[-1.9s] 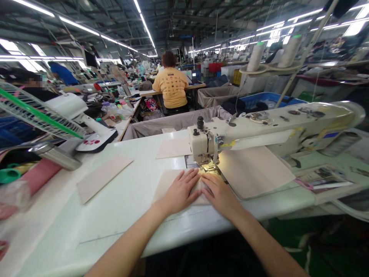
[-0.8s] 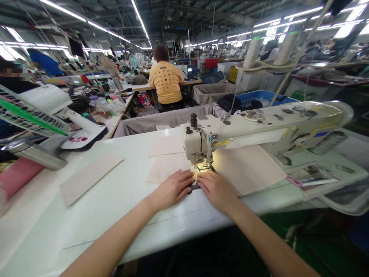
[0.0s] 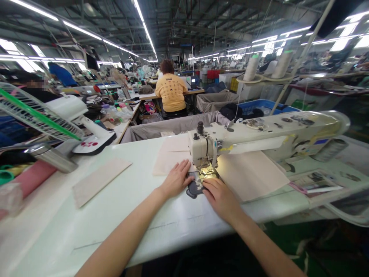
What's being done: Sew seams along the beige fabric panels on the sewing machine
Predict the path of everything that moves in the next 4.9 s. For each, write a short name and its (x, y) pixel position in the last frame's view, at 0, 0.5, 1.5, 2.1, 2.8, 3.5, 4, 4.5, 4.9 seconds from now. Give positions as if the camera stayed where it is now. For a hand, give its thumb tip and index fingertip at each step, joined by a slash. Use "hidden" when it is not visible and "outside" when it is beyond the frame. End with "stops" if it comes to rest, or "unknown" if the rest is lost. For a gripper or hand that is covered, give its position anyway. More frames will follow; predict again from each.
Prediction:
beige fabric panel: (175, 162) (169, 170) (191, 196) (181, 191) (178, 189) (178, 166) (174, 165) (172, 151) (172, 151)
left hand: (192, 178)/(193, 166) (167, 172)/(172, 165) (188, 201)/(189, 187) (196, 192)/(199, 179) (199, 214)/(208, 201) (194, 179)/(200, 173) (192, 179)/(196, 170) (190, 166)/(190, 161) (199, 195)/(200, 196)
right hand: (205, 190)/(200, 186) (207, 198)/(202, 193) (203, 200)/(197, 188) (200, 195)/(197, 184) (210, 210)/(205, 199) (202, 185)/(201, 179) (222, 173)/(227, 179) (225, 170)/(228, 176) (225, 172)/(231, 177)

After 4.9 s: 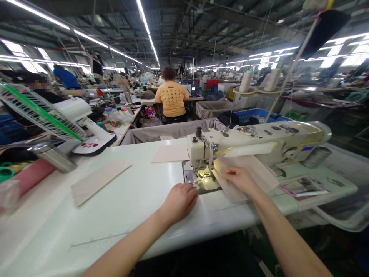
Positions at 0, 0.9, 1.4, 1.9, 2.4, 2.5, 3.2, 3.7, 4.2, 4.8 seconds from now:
beige fabric panel: (242, 178) (237, 211) (190, 237) (188, 199) (186, 199) (186, 199) (186, 200) (182, 200) (178, 193) (176, 191)
left hand: (196, 195)/(197, 197) (205, 216)/(217, 201) (164, 249)/(185, 235) (171, 196)/(168, 203) (166, 195)/(162, 202) (166, 195)/(162, 202) (165, 196)/(162, 203) (197, 200)/(199, 186) (194, 195)/(197, 181) (193, 207)/(204, 197)
right hand: (221, 174)/(226, 179) (205, 217)/(205, 224) (220, 255)/(199, 232) (206, 195)/(208, 181) (202, 191)/(199, 193) (202, 192)/(199, 194) (202, 192)/(198, 194) (204, 197)/(197, 190) (200, 193)/(195, 186) (206, 201)/(198, 197)

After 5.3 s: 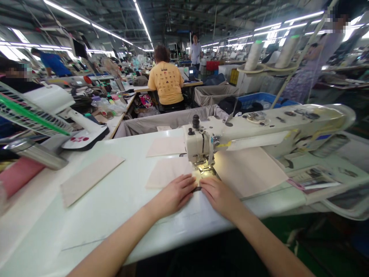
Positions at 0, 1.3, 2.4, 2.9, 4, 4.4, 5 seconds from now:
beige fabric panel: (171, 173) (153, 178) (190, 198) (177, 190) (172, 172) (171, 162) (167, 162)
left hand: (193, 195)/(200, 187) (170, 175)/(173, 175) (184, 201)/(184, 184) (193, 192)/(197, 175) (192, 190)/(199, 182) (189, 175)/(197, 169) (189, 175)/(196, 169)
right hand: (203, 187)/(197, 188) (204, 192)/(200, 189) (203, 196)/(197, 186) (199, 188)/(194, 179) (200, 185)/(197, 184) (202, 177)/(200, 179) (220, 171)/(224, 177)

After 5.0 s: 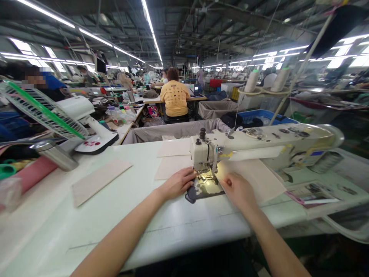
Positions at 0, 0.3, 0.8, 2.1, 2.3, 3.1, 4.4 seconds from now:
beige fabric panel: (175, 168) (174, 168) (170, 155) (176, 151) stops
beige fabric panel: (251, 181) (251, 181) (246, 183) (189, 202) (189, 201) (186, 204) (179, 193)
left hand: (194, 182)/(200, 177) (193, 183)/(198, 176) (190, 173)/(188, 167) (174, 199)/(172, 202) (172, 197)/(170, 200) (196, 207)/(201, 188) (198, 221)/(207, 209)
right hand: (222, 180)/(226, 186) (222, 179)/(227, 185) (225, 176)/(230, 182) (208, 198)/(211, 184) (208, 199)/(205, 198) (208, 202)/(203, 200) (210, 212)/(204, 206)

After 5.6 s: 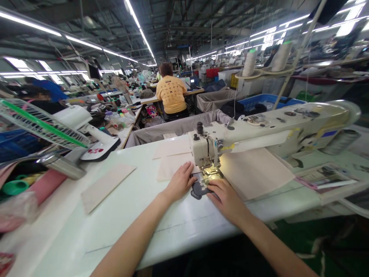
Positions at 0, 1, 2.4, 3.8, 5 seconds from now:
beige fabric panel: (177, 167) (191, 196) (184, 190) (172, 167) (173, 158)
beige fabric panel: (255, 172) (255, 172) (255, 172) (257, 171) (202, 231)
left hand: (194, 178)/(195, 167) (185, 208)/(194, 189) (206, 218)/(216, 205) (195, 176)/(199, 169) (180, 239)/(193, 230)
right hand: (209, 192)/(204, 189) (201, 201)/(196, 190) (217, 209)/(210, 202) (230, 176)/(234, 183) (231, 244)/(210, 230)

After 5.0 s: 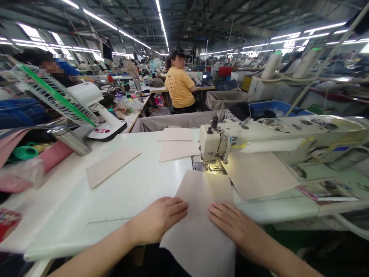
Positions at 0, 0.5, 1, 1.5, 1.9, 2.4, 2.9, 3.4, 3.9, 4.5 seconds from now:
beige fabric panel: (202, 219) (200, 191) (201, 190) (190, 184) (189, 183) (186, 182) (186, 166) (186, 158) (176, 163) (194, 188)
left hand: (179, 224)/(192, 217) (181, 189)/(178, 194) (180, 189)/(180, 185) (199, 188)/(202, 173) (199, 187)/(203, 172) (202, 200)/(213, 192) (201, 187)/(210, 182) (200, 172)/(208, 167) (191, 171)/(195, 165) (180, 187)/(190, 177)
right hand: (226, 236)/(208, 220) (218, 191)/(214, 187) (216, 191)/(213, 191) (209, 187)/(204, 181) (208, 186)/(203, 180) (215, 199)/(209, 193) (210, 184)/(206, 183) (209, 185)/(205, 178) (214, 187)/(210, 182) (225, 180)/(219, 177)

